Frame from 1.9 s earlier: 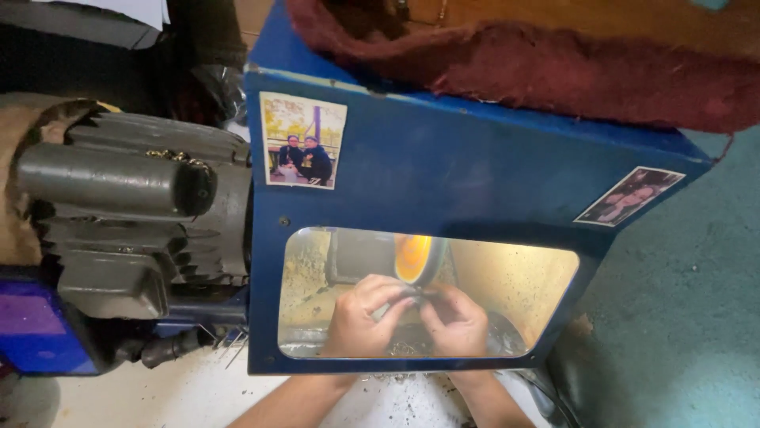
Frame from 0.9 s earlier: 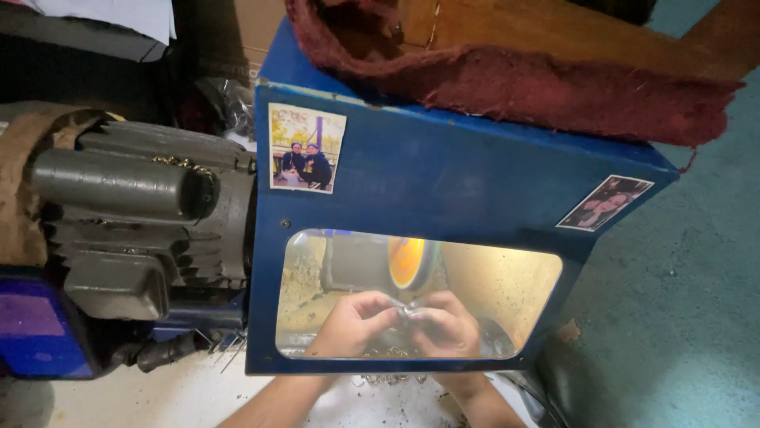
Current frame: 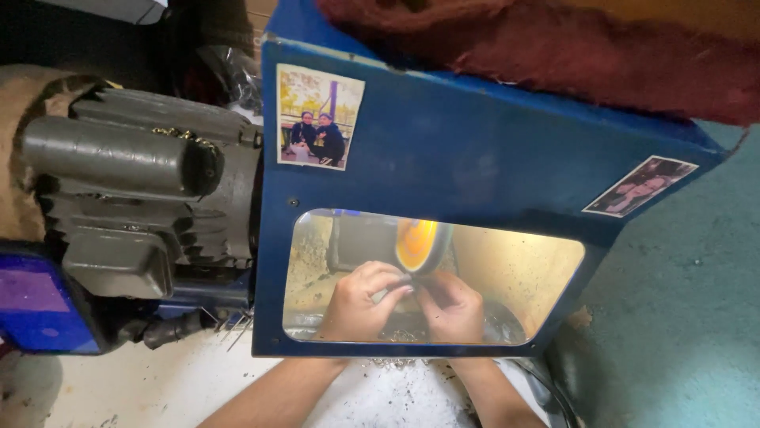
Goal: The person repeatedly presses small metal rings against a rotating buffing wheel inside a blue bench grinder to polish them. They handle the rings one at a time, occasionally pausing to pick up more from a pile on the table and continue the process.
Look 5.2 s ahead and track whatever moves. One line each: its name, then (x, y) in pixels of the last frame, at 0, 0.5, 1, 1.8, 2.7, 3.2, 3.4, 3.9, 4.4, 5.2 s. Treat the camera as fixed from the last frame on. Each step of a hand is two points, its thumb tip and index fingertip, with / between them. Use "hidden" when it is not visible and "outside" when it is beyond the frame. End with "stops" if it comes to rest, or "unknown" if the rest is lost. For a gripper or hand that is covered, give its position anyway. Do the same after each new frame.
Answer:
left hand: (409, 289)/(409, 281) (411, 287)/(408, 283) (410, 291)/(411, 285) (408, 286)/(413, 280) (409, 285)/(415, 281) (407, 282)/(411, 279) (406, 282)/(410, 279) (408, 287)/(414, 282) (403, 292)/(406, 279) (399, 277)/(402, 279)
right hand: (415, 284)/(415, 276) (418, 285)/(417, 276) (415, 291)/(415, 280) (415, 286)/(418, 278) (415, 285)/(418, 279) (412, 284)/(415, 279) (412, 284)/(415, 278) (417, 288)/(419, 281) (414, 298)/(414, 293) (404, 277)/(400, 291)

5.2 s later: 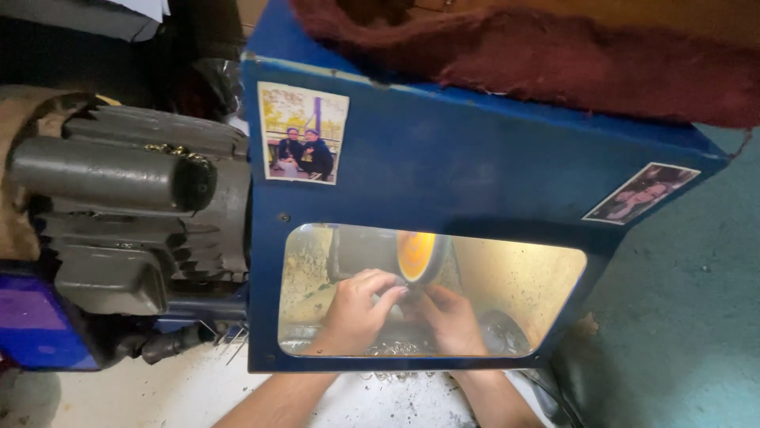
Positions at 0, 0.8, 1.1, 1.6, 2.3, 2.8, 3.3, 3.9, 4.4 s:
pile of brassy metal rings: (392, 350) (392, 350) (392, 350) (392, 350) (392, 350) (392, 350) (373, 385) (354, 391) (317, 417)
left hand: (402, 289)/(405, 290) (401, 293)/(407, 292) (402, 286)/(414, 281) (403, 289)/(414, 289) (383, 287)/(391, 279) (360, 401)/(364, 395) outside outside outside
right hand: (407, 288)/(404, 303) (412, 303)/(413, 290) (410, 291)/(409, 281) (417, 295)/(417, 289) (416, 340)/(411, 328) (398, 388)/(403, 345) (363, 414)/(349, 359) outside/(333, 377) outside/(282, 414)

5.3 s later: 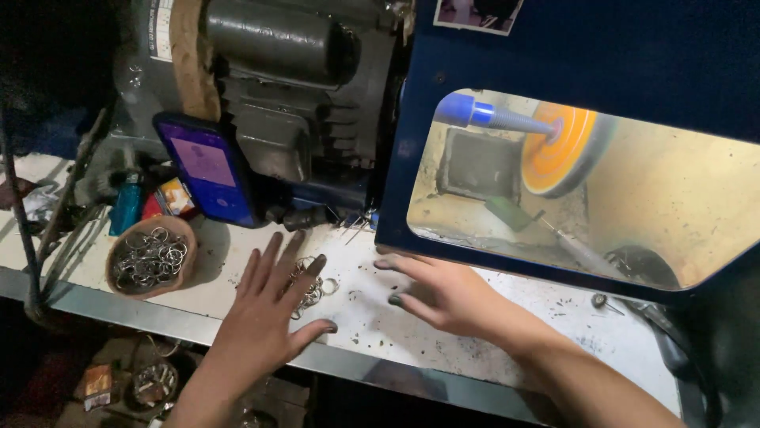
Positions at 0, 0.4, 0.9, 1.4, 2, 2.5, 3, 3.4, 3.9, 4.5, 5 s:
pile of brassy metal rings: (308, 285) (326, 266) (316, 262) (305, 259) stops
small brown bowl: (152, 257) (152, 257) (152, 257) (152, 257) (230, 282) (528, 319) (532, 322) (538, 323) (538, 315) (585, 332) (644, 347)
pile of silver rings: (151, 259) (151, 259) (151, 259) (151, 259) (227, 280) (525, 311) (530, 319) (531, 320) (516, 311) (528, 319) (526, 322)
left hand: (333, 326)/(324, 261) (337, 287)/(347, 236) (342, 281)/(360, 248) (90, 289)/(47, 279) (191, 296)/(176, 260) (500, 309)/(506, 287) (491, 362)/(528, 277) (506, 360)/(526, 286) (504, 354)/(529, 285) (507, 377)/(552, 294) (522, 350)/(544, 304)
right hand: (400, 300)/(377, 267) (466, 303)/(444, 275) (475, 291)/(454, 271) (487, 279)/(475, 254) (489, 300)/(466, 266) (513, 366)/(561, 285) (512, 366)/(574, 290) (507, 364)/(574, 299) (514, 358)/(570, 290) (534, 372)/(627, 324) (593, 390)/(697, 346)

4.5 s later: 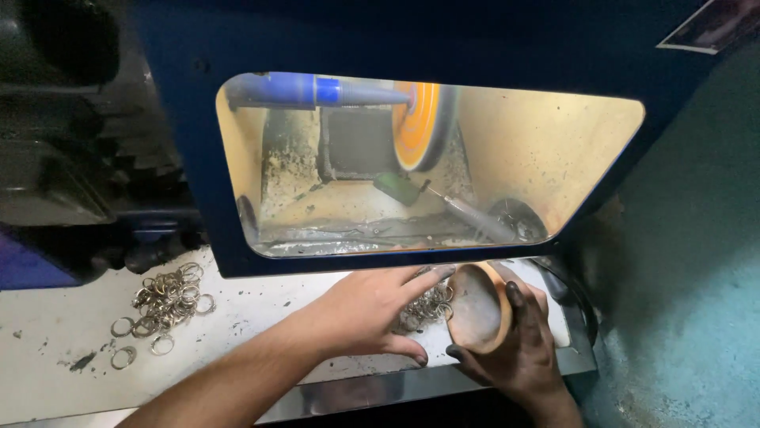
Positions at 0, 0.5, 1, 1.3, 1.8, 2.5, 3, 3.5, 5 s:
small brown bowl: (479, 308) (529, 307) (364, 352) (331, 363) (185, 358) outside stops
pile of silver rings: (429, 304) (422, 315) (422, 315) (422, 315) (422, 315) (378, 315) (402, 308) stops
left hand: (422, 366)/(448, 270) (427, 339)/(439, 287) (319, 357)/(330, 315) (295, 366)/(302, 326) unknown
right hand: (447, 349)/(514, 286) (499, 353)/(574, 286) (375, 422)/(420, 302) outside/(394, 304) (448, 341)/(458, 274) (369, 331)/(365, 318) (456, 326)/(454, 294) (422, 272)/(407, 264) (412, 182)/(403, 186)

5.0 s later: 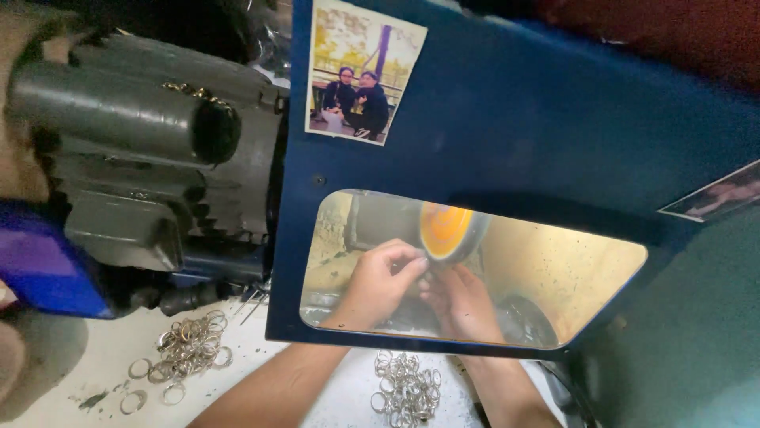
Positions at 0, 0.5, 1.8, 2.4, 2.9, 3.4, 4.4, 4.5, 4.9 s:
left hand: (428, 262)/(430, 261) (443, 275)/(446, 271) (433, 264)/(434, 266) (435, 279)/(432, 276) (438, 266)/(440, 264) (437, 277)/(438, 278) (434, 275)/(438, 279) (434, 270)/(440, 274) (434, 264)/(438, 269)
right hand: (434, 264)/(424, 265) (433, 272)/(430, 273) (433, 265)/(427, 266) (441, 283)/(439, 268) (436, 263)/(432, 264) (442, 276)/(439, 261) (439, 279)/(434, 265) (435, 275)/(429, 264) (435, 266)/(429, 261)

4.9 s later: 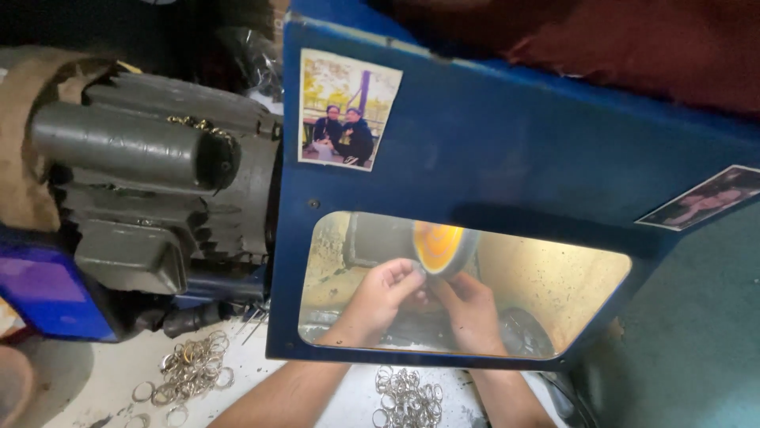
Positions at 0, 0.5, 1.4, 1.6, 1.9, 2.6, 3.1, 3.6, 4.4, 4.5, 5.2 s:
small silver ring: (424, 272) (425, 276) (432, 283) (421, 270) (426, 276) (433, 288) (432, 292) (427, 296) (426, 289) (425, 288) (422, 271)
left hand: (427, 275)/(432, 280) (431, 284)/(427, 286) (431, 283)/(430, 293) (426, 273)/(424, 282) (429, 280)/(429, 285) (431, 295)/(429, 300) (428, 299)/(426, 302) (426, 303)/(424, 303) (420, 285)/(421, 299) (420, 284)/(423, 298) (424, 274)/(426, 287)
right hand: (429, 277)/(423, 272) (430, 288)/(430, 281) (429, 293)/(425, 291) (424, 282)/(419, 284) (429, 287)/(423, 284) (434, 292)/(427, 287) (433, 300)/(437, 299) (429, 307)/(433, 300) (431, 292)/(424, 281) (428, 292)/(422, 279) (428, 276)/(419, 278)

